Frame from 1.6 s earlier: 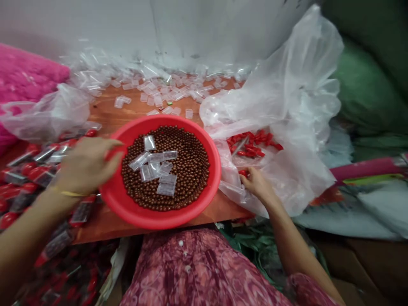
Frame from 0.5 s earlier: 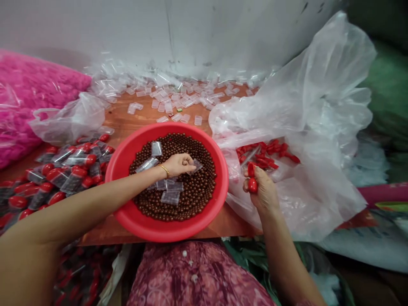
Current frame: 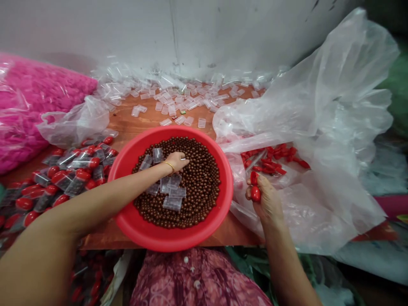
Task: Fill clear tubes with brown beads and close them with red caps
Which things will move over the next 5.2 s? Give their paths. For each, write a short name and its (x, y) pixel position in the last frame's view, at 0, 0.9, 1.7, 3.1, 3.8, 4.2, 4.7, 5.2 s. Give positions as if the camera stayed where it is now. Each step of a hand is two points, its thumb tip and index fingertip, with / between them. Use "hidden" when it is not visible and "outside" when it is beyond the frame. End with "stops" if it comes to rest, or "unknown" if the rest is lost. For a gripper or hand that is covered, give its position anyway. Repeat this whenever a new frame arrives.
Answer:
clear plastic tube: (196, 169) (190, 164) (189, 169) (187, 170) (187, 173) (179, 164) (176, 157) (185, 171)
red plastic cap: (254, 178) (230, 165) (202, 158) (196, 161) (194, 167) (192, 159) (187, 152) (192, 164)
red plastic cap: (256, 194) (235, 186) (210, 174) hidden hidden (202, 152) (215, 158) (202, 170)
left hand: (188, 161)/(187, 164) (190, 170)/(196, 160) (196, 177)/(199, 168) (197, 178)/(193, 175) (195, 181)/(195, 176) (194, 167)/(193, 168) (193, 161)/(191, 158) (192, 180)/(190, 179)
right hand: (257, 174)/(253, 178) (235, 164)/(232, 160) (203, 154)/(200, 152) (196, 165)/(189, 157) (194, 170)/(184, 159) (202, 149)/(198, 148) (201, 155)/(199, 153) (191, 167)/(186, 161)

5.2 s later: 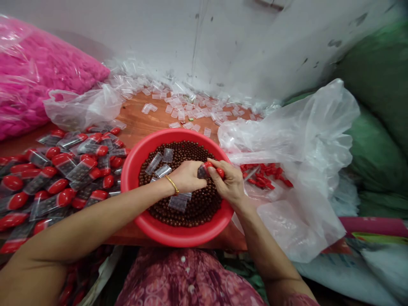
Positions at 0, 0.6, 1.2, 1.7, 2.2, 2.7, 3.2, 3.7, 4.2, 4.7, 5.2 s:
red plastic cap: (220, 173) (232, 173) (216, 175) (221, 176) (232, 173) (234, 167) (223, 165) (224, 161) (232, 153) (215, 159) (212, 163)
clear plastic tube: hidden hidden (180, 180) (190, 172) (200, 164) (205, 163) (204, 162) (203, 162) (206, 169) (207, 170) (204, 168)
right hand: (210, 168)/(204, 163) (222, 169)/(218, 160) (214, 174)/(209, 169) (216, 173)/(211, 169) (223, 169)/(218, 166) (222, 166)/(217, 161) (214, 161)/(210, 155) (222, 162)/(221, 161) (227, 158)/(226, 160) (222, 164)/(229, 166) (218, 172)/(213, 161)

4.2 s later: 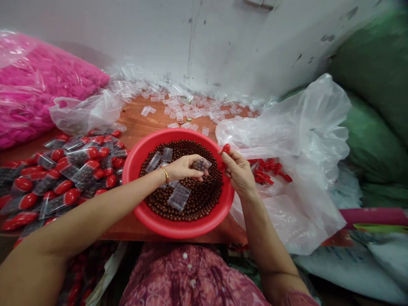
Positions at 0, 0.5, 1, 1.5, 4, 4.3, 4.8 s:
red plastic cap: (226, 149) (211, 155) (208, 159) (205, 170) hidden hidden hidden
clear plastic tube: (168, 155) (168, 155) (168, 155) (168, 155) (170, 153) (173, 156) (187, 168)
clear plastic tube: (205, 131) (205, 131) (205, 131) (205, 131) (205, 131) (201, 129) (183, 158)
left hand: (209, 176)/(208, 165) (211, 178)/(211, 168) (212, 173)/(208, 167) (207, 180)/(203, 176) (173, 159)/(169, 150) (172, 159)/(170, 157) (188, 169)/(188, 170)
right hand: (222, 153)/(222, 156) (217, 159)/(224, 161) (214, 167)/(209, 157) (210, 180)/(202, 167) (197, 131)/(203, 127) (200, 130)/(202, 130) (197, 146)/(199, 130)

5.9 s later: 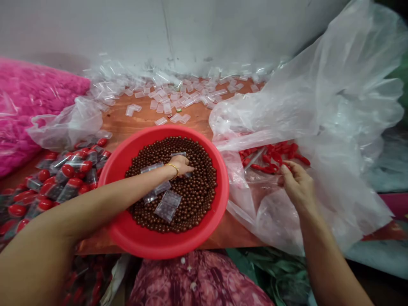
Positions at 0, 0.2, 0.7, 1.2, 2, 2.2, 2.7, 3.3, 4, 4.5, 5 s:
clear plastic tube: (188, 173) (192, 162) (182, 175) (180, 178) (193, 164) (188, 164) (187, 174) (182, 182) (187, 200) hidden hidden
red plastic cap: (285, 166) (281, 167) (256, 173) (282, 194) (277, 186) (272, 187) (214, 162) (190, 175) (190, 202) hidden hidden
left hand: (193, 170)/(189, 173) (197, 168)/(194, 165) (174, 173)/(188, 167) (177, 180)/(175, 178) (196, 172)/(197, 164) (191, 174)/(193, 164) (194, 188)/(194, 176) (194, 189)/(186, 187) (185, 202)/(187, 195) unknown
right hand: (280, 165)/(279, 162) (282, 165)/(279, 167) (261, 181)/(257, 177) (274, 191)/(275, 188) (271, 187)/(270, 186) (274, 186)/(265, 187) (208, 169)/(199, 160) (191, 184)/(185, 167) (178, 163)/(168, 149) (254, 153)/(237, 147) (258, 177)/(258, 177)

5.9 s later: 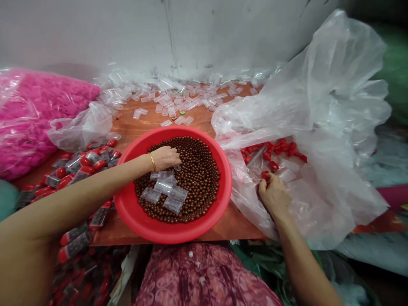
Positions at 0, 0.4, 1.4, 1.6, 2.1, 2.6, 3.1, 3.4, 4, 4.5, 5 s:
clear plastic tube: (177, 166) (177, 163) (180, 155) (182, 162) (185, 163) (185, 167) (183, 168) (183, 169) (193, 189) hidden hidden
red plastic cap: (266, 176) (266, 176) (270, 166) (238, 158) (189, 157) (187, 161) (186, 165) (186, 166) (198, 188) (145, 177) (87, 164)
left hand: (175, 164)/(176, 166) (176, 161)/(173, 162) (185, 166)/(187, 157) (188, 173)/(190, 163) (193, 173)/(189, 168) (189, 175)/(187, 172) (186, 176)/(183, 176) (187, 177)/(184, 176) (192, 194)/(192, 185) unknown
right hand: (263, 179)/(266, 175) (264, 179)/(267, 174) (263, 174)/(265, 173) (232, 167)/(231, 158) (199, 163)/(186, 148) (197, 168)/(182, 149) (195, 172)/(183, 156) (192, 175)/(179, 162) (191, 150)/(180, 142) (249, 143)/(237, 141) (258, 162)/(260, 160)

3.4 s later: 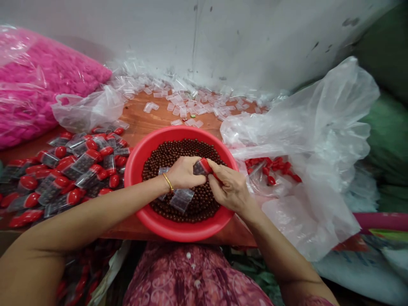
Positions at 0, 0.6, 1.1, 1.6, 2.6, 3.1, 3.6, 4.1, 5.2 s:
clear plastic tube: (199, 168) (204, 190) hidden hidden hidden hidden hidden hidden hidden
red plastic cap: (205, 166) (212, 189) (164, 169) (107, 146) hidden hidden hidden hidden hidden
clear plastic tube: hidden hidden hidden (178, 171) (202, 172) (192, 170) (198, 166) (205, 169) (206, 167)
clear plastic tube: hidden hidden hidden (168, 171) (205, 170) (179, 154) stops
red plastic cap: hidden hidden hidden hidden hidden hidden (255, 184) (268, 187) (214, 162)
left hand: (203, 177)/(199, 176) (203, 194)/(204, 186) unknown
right hand: (212, 175)/(201, 160) (215, 151)/(199, 142) (265, 155)/(251, 151) (260, 174)/(260, 173) (225, 172)/(222, 161) (204, 145)/(205, 131) (264, 190)/(257, 183) (263, 188)/(262, 188) (217, 169)/(209, 159)

